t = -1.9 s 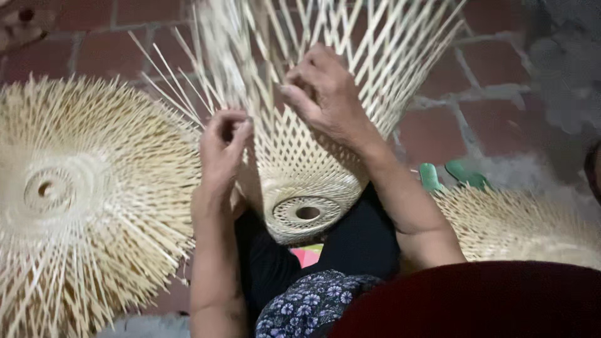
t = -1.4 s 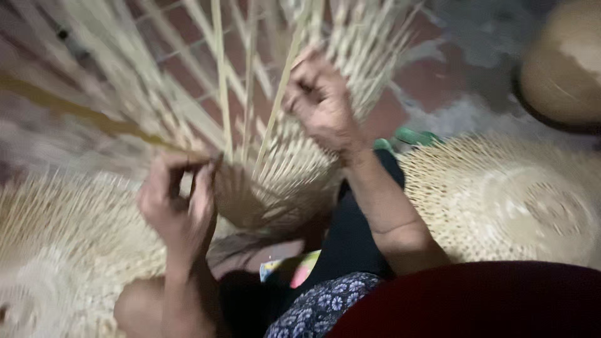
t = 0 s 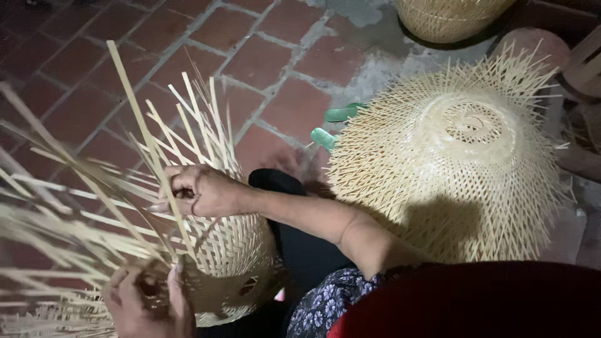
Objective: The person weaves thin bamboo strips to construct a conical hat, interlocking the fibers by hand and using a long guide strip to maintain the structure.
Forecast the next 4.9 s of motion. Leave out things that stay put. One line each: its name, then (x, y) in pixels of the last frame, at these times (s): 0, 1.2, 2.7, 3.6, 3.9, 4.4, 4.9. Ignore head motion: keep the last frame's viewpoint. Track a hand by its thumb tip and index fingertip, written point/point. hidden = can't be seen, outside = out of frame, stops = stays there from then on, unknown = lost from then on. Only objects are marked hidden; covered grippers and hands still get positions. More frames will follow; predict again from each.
partly woven bamboo cone with long loose strips: (202, 235) (181, 249) (186, 241) (199, 257) (195, 255) (198, 252) (200, 237)
left hand: (170, 269)/(150, 268) (190, 235)/(178, 235) (186, 239)/(170, 237) (188, 281)/(170, 267) (171, 266)/(152, 265) (146, 285)/(128, 294) (189, 255)/(162, 255)
right hand: (161, 214)/(173, 210) (165, 199)/(159, 178) (175, 188)/(180, 182) (153, 259)/(148, 241) (174, 243)/(164, 235) (154, 232)/(156, 218) (175, 208)/(170, 202)

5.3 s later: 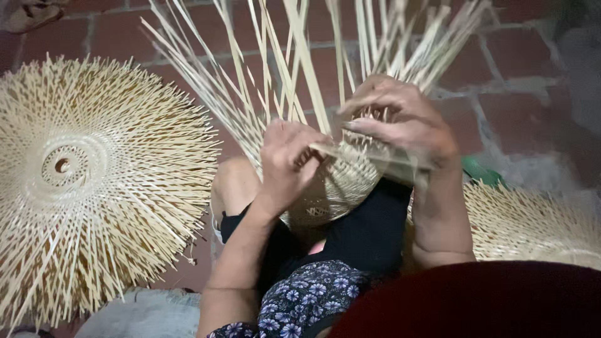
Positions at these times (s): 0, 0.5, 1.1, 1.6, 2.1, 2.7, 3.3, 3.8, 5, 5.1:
partly woven bamboo cone with long loose strips: (333, 150) (330, 146) (329, 144) (327, 142) (327, 138) (320, 143) (321, 139) (318, 142) (322, 145) (323, 144)
left hand: (332, 143)/(331, 138) (325, 137)/(316, 132) (327, 145)/(321, 133) (316, 137)/(322, 135) (322, 122)/(310, 110) (293, 123)/(278, 112) (292, 128)/(279, 105) (282, 143)/(269, 135) (315, 141)/(303, 131) (309, 141)/(310, 136)
right hand: (354, 128)/(343, 120) (361, 128)/(362, 124) (332, 105)/(339, 102) (321, 118)/(332, 110) (331, 97)/(340, 97) (335, 96)/(344, 92) (345, 89)/(348, 88) (351, 90)/(348, 86) (341, 126)/(346, 115) (340, 107)/(342, 102)

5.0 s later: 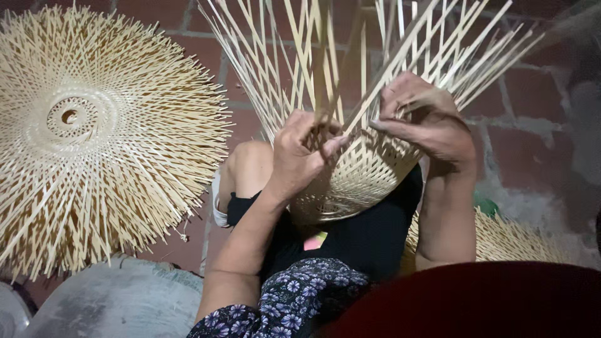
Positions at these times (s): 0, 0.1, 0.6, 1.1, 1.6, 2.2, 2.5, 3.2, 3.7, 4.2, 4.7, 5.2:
left hand: (343, 141)/(334, 129) (338, 140)/(339, 135) (345, 136)/(339, 128) (342, 139)/(342, 131) (337, 135)/(330, 133) (337, 139)/(330, 132) (325, 132)/(318, 124) (301, 110)/(297, 107) (340, 125)/(334, 118) (348, 141)/(341, 103) (358, 144)/(361, 137) (354, 144)/(349, 135)
right hand: (379, 131)/(384, 122) (379, 113)/(381, 109) (350, 96)/(372, 92) (343, 118)/(360, 108) (354, 93)/(366, 68) (325, 111)/(337, 94) (350, 100)/(350, 92) (398, 77)/(402, 95) (398, 97)/(402, 99) (396, 100)/(398, 94) (374, 118)/(378, 102) (403, 109)/(394, 103)

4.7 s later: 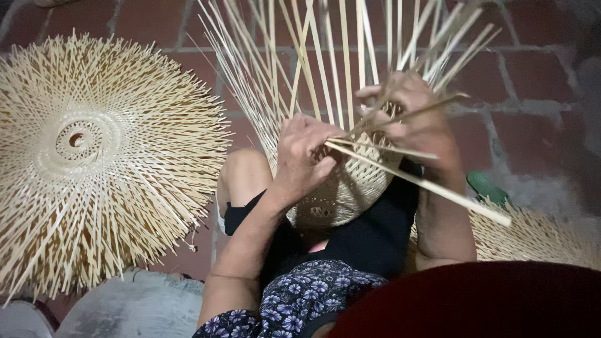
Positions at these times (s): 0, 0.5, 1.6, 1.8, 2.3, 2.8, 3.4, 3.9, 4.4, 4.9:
partly woven bamboo cone with long loose strips: (343, 150) (342, 149) (338, 148) (336, 148) (334, 151) (337, 148) (335, 149) (336, 148) (334, 147) (330, 148)
left hand: (346, 143)/(347, 136) (342, 143)/(336, 135) (338, 136)/(326, 127) (336, 140)/(331, 129) (331, 143)/(326, 129) (324, 136)/(315, 130) (323, 139)/(321, 131) (324, 138)/(322, 132) (317, 130)/(309, 128) (317, 127)/(311, 125)
right hand: (360, 115)/(361, 99) (385, 105)/(377, 99) (366, 94)/(366, 98) (346, 93)/(353, 74) (349, 109)/(356, 102) (356, 103)/(356, 101) (331, 91)/(351, 25) (312, 110)/(322, 94) (328, 117)/(327, 101) (354, 117)/(349, 109)

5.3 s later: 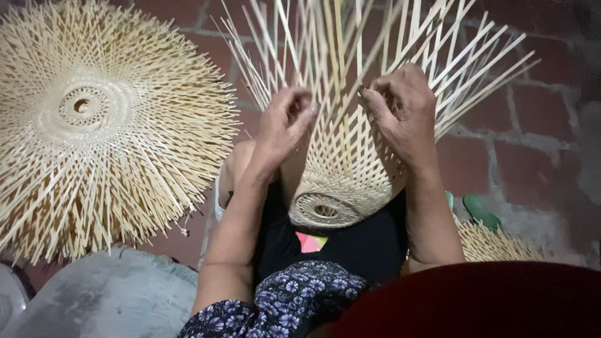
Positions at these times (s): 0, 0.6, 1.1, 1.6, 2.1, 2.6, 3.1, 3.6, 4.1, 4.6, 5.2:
partly woven bamboo cone with long loose strips: (340, 143) (357, 143) (358, 148) (358, 148) (357, 148) (356, 146) (351, 150) (353, 148) (356, 146) (353, 147) (342, 140)
left hand: (316, 106)/(313, 96) (355, 129)/(337, 103) (354, 126)/(345, 119) (354, 133)/(355, 122) (359, 130)/(352, 120) (354, 117)/(345, 113) (355, 141)/(353, 132) (348, 128)/(344, 127) (345, 137)/(341, 122) (344, 127)/(335, 119) (311, 107)/(307, 103)
right hand: (366, 92)/(373, 95) (409, 82)/(409, 89) (406, 91)/(409, 96) (366, 99)/(368, 87) (395, 90)/(393, 90) (378, 86)/(396, 71) (357, 110)/(359, 94) (375, 96)/(379, 96) (376, 98)/(377, 92) (371, 119)/(374, 106) (366, 86)/(374, 85)

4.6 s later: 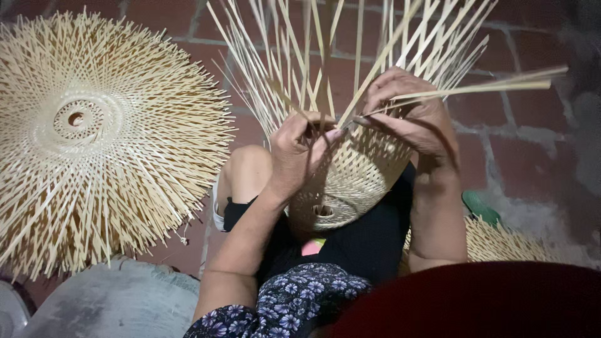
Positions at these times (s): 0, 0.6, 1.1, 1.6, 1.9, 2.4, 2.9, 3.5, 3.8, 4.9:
partly woven bamboo cone with long loose strips: (347, 148) (337, 142) (354, 144) (352, 151) (350, 148) stops
left hand: (339, 128)/(329, 122) (306, 110)/(302, 106) (349, 133)/(336, 96) (349, 129)/(344, 124) (351, 134)/(347, 123) (353, 135)/(354, 129) (352, 124)/(339, 125) (352, 116)/(336, 116) (341, 135)/(337, 124) (343, 128)/(335, 129)
right hand: (364, 120)/(367, 107) (358, 87)/(366, 86) (401, 90)/(403, 106) (387, 89)/(391, 77) (385, 97)/(387, 87) (353, 112)/(370, 98) (374, 95)/(385, 94) (361, 82)/(376, 78) (370, 93)/(373, 85) (384, 69)/(381, 58)

